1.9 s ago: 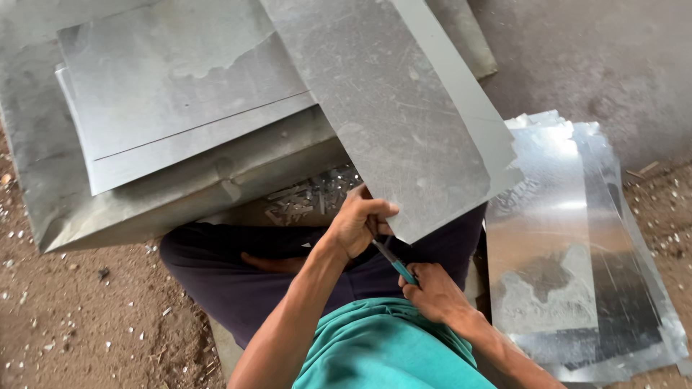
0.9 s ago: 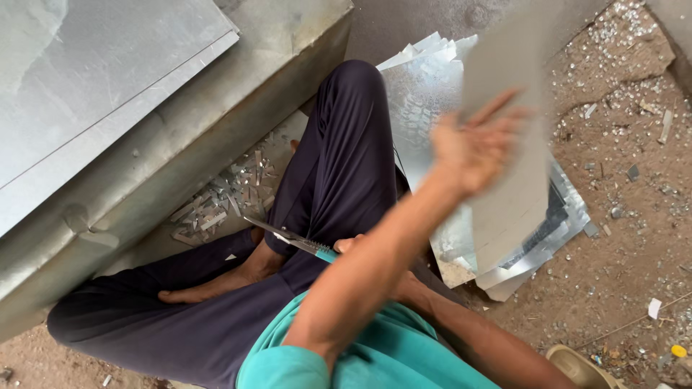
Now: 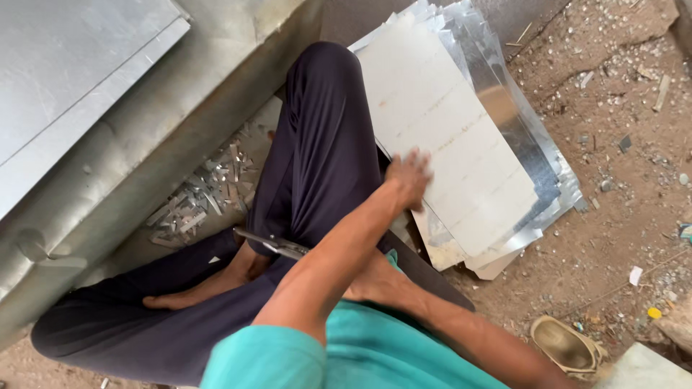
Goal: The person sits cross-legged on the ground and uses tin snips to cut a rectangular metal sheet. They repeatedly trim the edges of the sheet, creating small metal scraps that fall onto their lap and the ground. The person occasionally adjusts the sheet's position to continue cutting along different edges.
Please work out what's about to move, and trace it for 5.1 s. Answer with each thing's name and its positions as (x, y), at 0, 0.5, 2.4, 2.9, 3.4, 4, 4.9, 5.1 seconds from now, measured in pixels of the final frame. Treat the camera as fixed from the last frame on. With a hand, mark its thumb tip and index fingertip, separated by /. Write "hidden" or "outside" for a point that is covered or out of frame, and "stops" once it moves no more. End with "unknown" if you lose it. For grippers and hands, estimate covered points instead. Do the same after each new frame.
tin snips with teal handles: (283, 247) (269, 246) (295, 233) (290, 231) (265, 251) (209, 246) (335, 214) (299, 221)
notched metal sheet with white back: (446, 140) (451, 158) (445, 116) stops
rectangular stained metal sheet: (65, 65) (65, 65) hidden outside outside outside (68, 246) (85, 208)
left hand: (420, 209)/(434, 172) (423, 169)/(446, 156) unknown
right hand: (329, 285)/(326, 261) (327, 274)/(327, 263) (332, 258)/(340, 265) (325, 252)/(334, 253) (303, 262)/(302, 260) (226, 261)/(234, 246) (367, 251)/(373, 251) (328, 263)/(322, 252)

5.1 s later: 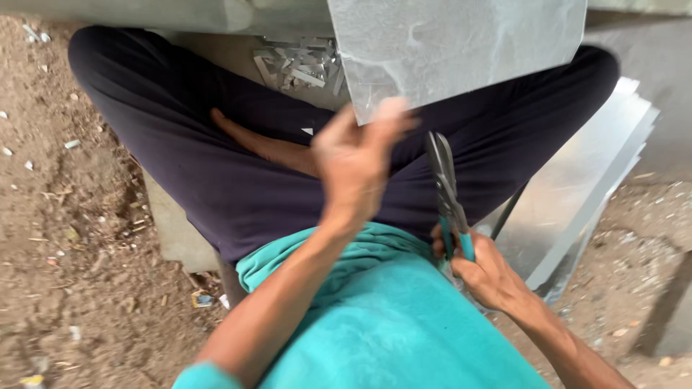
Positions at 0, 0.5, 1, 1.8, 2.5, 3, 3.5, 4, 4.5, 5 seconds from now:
tin snips with teal handles: (450, 200) (443, 184) (444, 190) (499, 182) (418, 177) (412, 173) (408, 172) (425, 164) (463, 173) (473, 154)
rectangular stained metal sheet: (454, 43) (473, 76) (445, 67) (398, 53) (373, 77) (363, 74) (372, 74) (385, 59) (292, 1) (321, 32)
left hand: (405, 100)/(405, 93) (421, 120)/(420, 110) unknown
right hand: (456, 259)/(440, 240) (447, 247)/(431, 232) (451, 249)/(440, 240) (476, 241)/(464, 235) (449, 245)/(415, 205) (442, 233)/(419, 209) (442, 230)/(425, 216) (457, 211)/(459, 212) (443, 240)/(424, 201) (446, 224)/(431, 184)

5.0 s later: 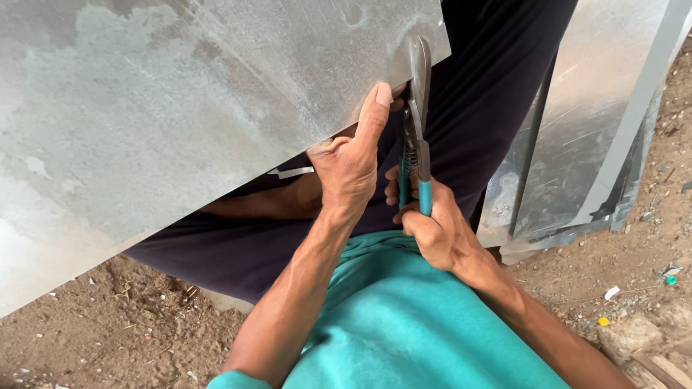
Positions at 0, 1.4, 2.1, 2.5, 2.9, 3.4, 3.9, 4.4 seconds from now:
tin snips with teal handles: (416, 135) (396, 142) (414, 167) (379, 132) (367, 131) (401, 134) (409, 135) (411, 139)
rectangular stained metal sheet: (184, 108) (159, 109) (176, 118) (156, 140) (166, 135) (108, 135) (88, 23) (88, 23)
left hand: (381, 101)/(380, 97) (339, 107)/(330, 108) (244, 135)/(242, 131) (229, 180)/(208, 154) (224, 174)/(204, 162) (81, 157)/(113, 144) (92, 217)/(94, 167) (92, 212)/(85, 184)
right hand: (411, 222)/(388, 181) (409, 219)/(397, 208) (456, 223)/(430, 195) (427, 187)/(405, 160) (420, 166)/(415, 152) (454, 164)/(456, 163) (448, 185)/(448, 184) (446, 185)/(448, 184)

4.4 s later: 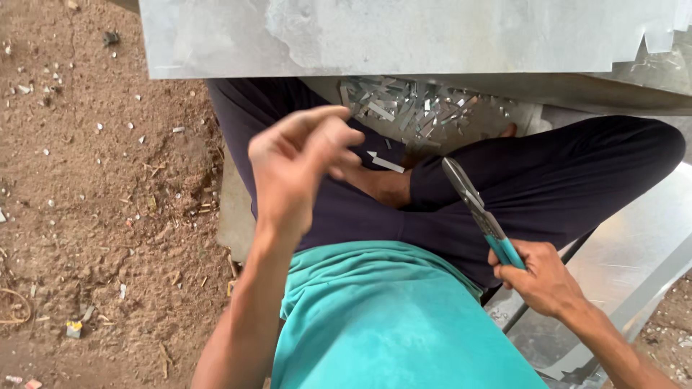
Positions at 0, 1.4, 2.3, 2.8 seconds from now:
tin snips with teal handles: (482, 216) (467, 216) (465, 201) (419, 209)
rectangular stained metal sheet: (400, 32) (400, 32) outside (469, 62)
left hand: (331, 120)/(335, 101) (187, 83)/(178, 70) (128, 52)/(130, 56) (334, 140)/(337, 136)
right hand: (494, 264)/(493, 265) (481, 271)/(481, 274) (475, 248)/(465, 245) (428, 276)/(409, 252)

